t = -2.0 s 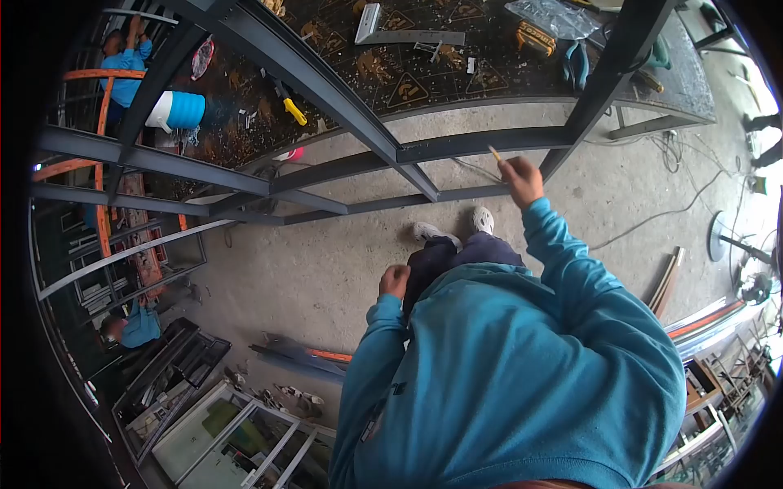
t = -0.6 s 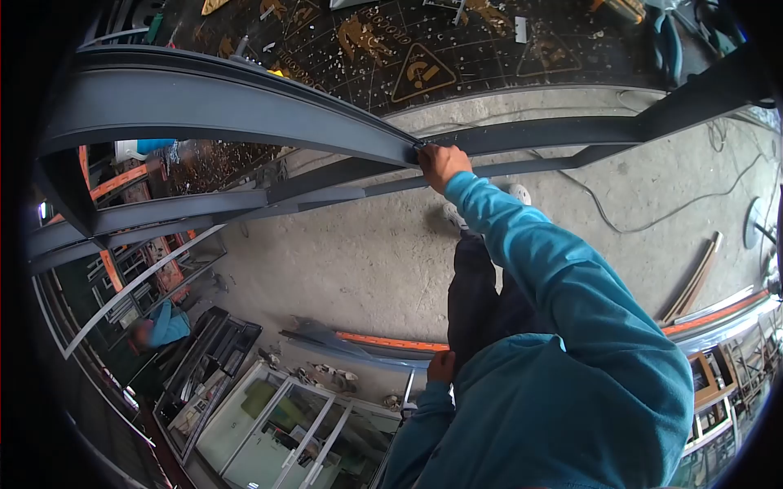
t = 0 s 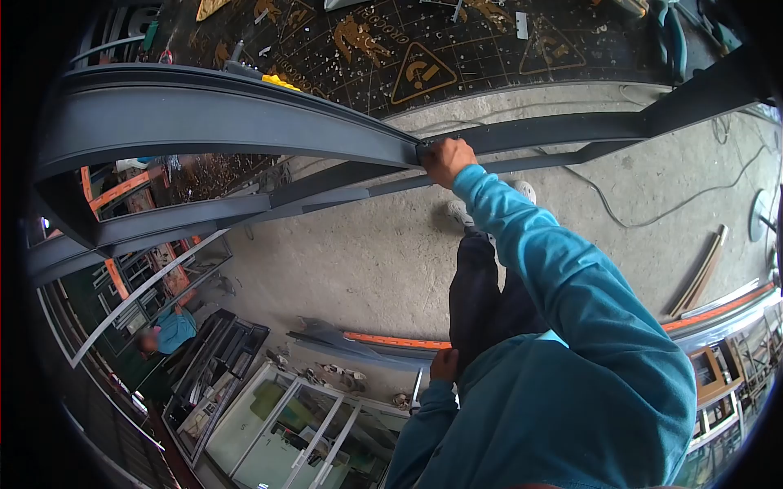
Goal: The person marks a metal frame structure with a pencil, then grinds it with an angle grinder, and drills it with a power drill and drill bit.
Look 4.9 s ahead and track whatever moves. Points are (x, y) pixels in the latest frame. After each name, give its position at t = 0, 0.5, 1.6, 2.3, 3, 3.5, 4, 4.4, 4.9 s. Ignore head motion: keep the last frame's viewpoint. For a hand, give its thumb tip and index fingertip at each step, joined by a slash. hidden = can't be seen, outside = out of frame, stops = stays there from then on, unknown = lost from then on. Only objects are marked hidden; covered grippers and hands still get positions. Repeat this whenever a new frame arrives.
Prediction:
short yellow pencil: hidden (420, 159) (360, 429) (384, 422) (315, 478) outside (317, 462) (479, 479) (734, 407)
left hand: (456, 349)/(451, 348) (454, 342)/(448, 341) (339, 431)/(339, 424) (293, 408)/(300, 403) (285, 460)/(293, 450) (297, 466)/(295, 459) (294, 440)/(297, 431) (456, 473)/(468, 466) (734, 401)/(735, 394)
right hand: (427, 155)/(430, 155) (431, 158)/(430, 154) (381, 439)/(372, 417) (401, 438)/(407, 417) outside/(332, 474) outside/(336, 488) (331, 472)/(329, 465) outside/(495, 484) (727, 421)/(733, 415)

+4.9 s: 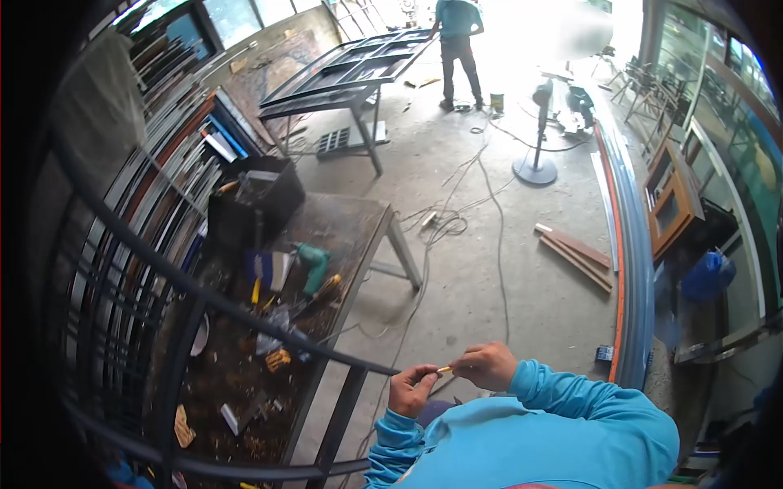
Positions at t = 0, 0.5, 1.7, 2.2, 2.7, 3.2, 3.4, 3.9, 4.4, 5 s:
short yellow pencil: (445, 369) (469, 189) (477, 56) (500, 40) (518, 30) (507, 19) (500, 18) (484, 12) (456, 12) (433, 15)
left hand: (433, 375)/(437, 369) (462, 194)/(465, 197) (474, 56)/(474, 58) (497, 41)/(498, 43) (515, 30)/(516, 31) (506, 20)/(506, 21) (500, 18)/(500, 19) (483, 12)/(482, 11) (455, 11)/(455, 12) (431, 25)/(428, 25)
right hand: (458, 373)/(452, 368) (478, 186)/(475, 184) (481, 55)/(480, 56) (504, 39)/(503, 38) (520, 28)/(520, 28) (507, 18)/(507, 19) (502, 17)/(501, 18) (486, 13)/(486, 12) (457, 11)/(457, 12) (434, 15)/(434, 16)

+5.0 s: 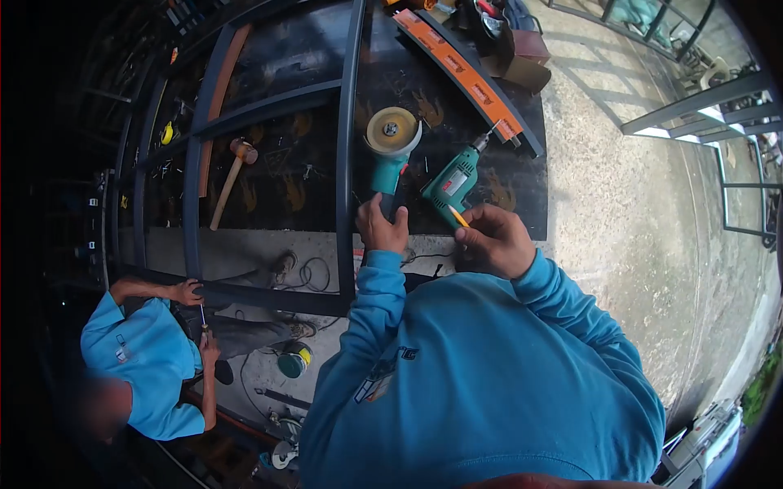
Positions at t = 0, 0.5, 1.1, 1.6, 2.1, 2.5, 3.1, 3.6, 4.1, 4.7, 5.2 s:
short yellow pencil: (459, 218) (463, 132) (411, 108) (408, 114) stops
left hand: (400, 209)/(377, 192) (407, 169)/(373, 160) (404, 163)/(374, 164) stops
right hand: (458, 234)/(460, 227) (467, 143)/(467, 141) (427, 108)/(422, 102) (427, 108)/(418, 108) (425, 106)/(418, 106) (427, 107)/(418, 107) (426, 108)/(418, 109) (429, 113)/(416, 110) stops

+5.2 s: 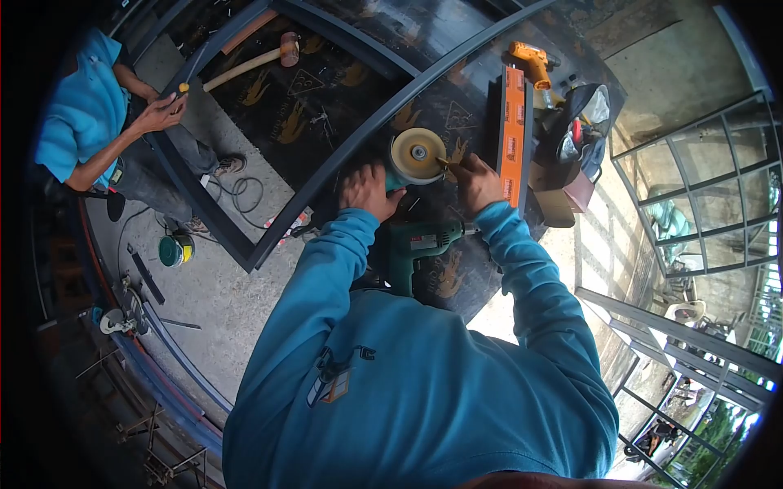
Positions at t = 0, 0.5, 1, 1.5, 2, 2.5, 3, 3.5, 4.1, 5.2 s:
short yellow pencil: (445, 163) (445, 160) (445, 161) (444, 160) (455, 149) (449, 152) stops
right hand: (464, 180)/(449, 163) (463, 178)/(447, 162) (464, 179)/(453, 163) (462, 176)/(455, 164) (469, 167)/(462, 151) (469, 169)/(461, 154) (465, 174)/(453, 155) (468, 178)/(454, 159) (471, 174)/(455, 159) (464, 172)/(449, 156)

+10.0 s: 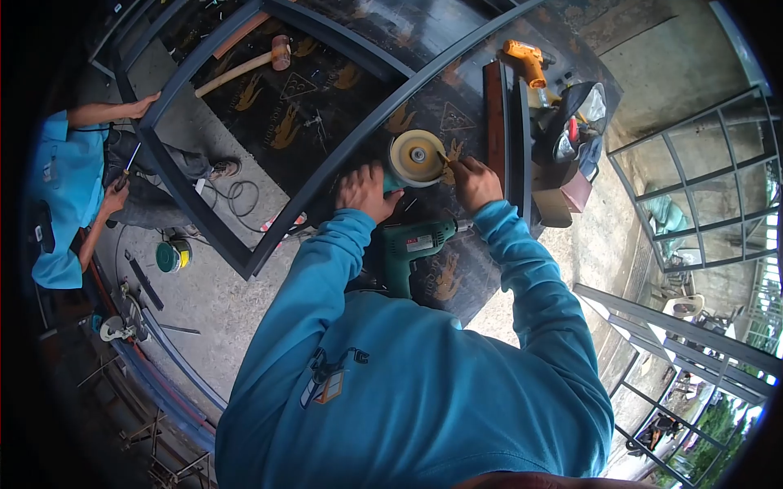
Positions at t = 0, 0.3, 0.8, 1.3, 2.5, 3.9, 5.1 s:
short yellow pencil: (444, 158) (444, 159) (443, 159) (444, 161) (444, 161) (519, 268) (121, 369)
teal angle grinder: (396, 177) (400, 178) (401, 177) (403, 178) (401, 178) (418, 242) (128, 406)
left hand: (396, 192)/(376, 163) (396, 193)/(377, 163) (397, 193)/(376, 163) (397, 192)/(377, 162) (396, 191)/(375, 162) (383, 207)/(372, 169) (251, 433)/(251, 431)
right hand: (461, 177)/(451, 164) (460, 177)/(452, 165) (459, 176)/(450, 162) (462, 177)/(453, 164) (464, 179)/(455, 163) (530, 278)/(545, 283) (123, 372)/(121, 365)

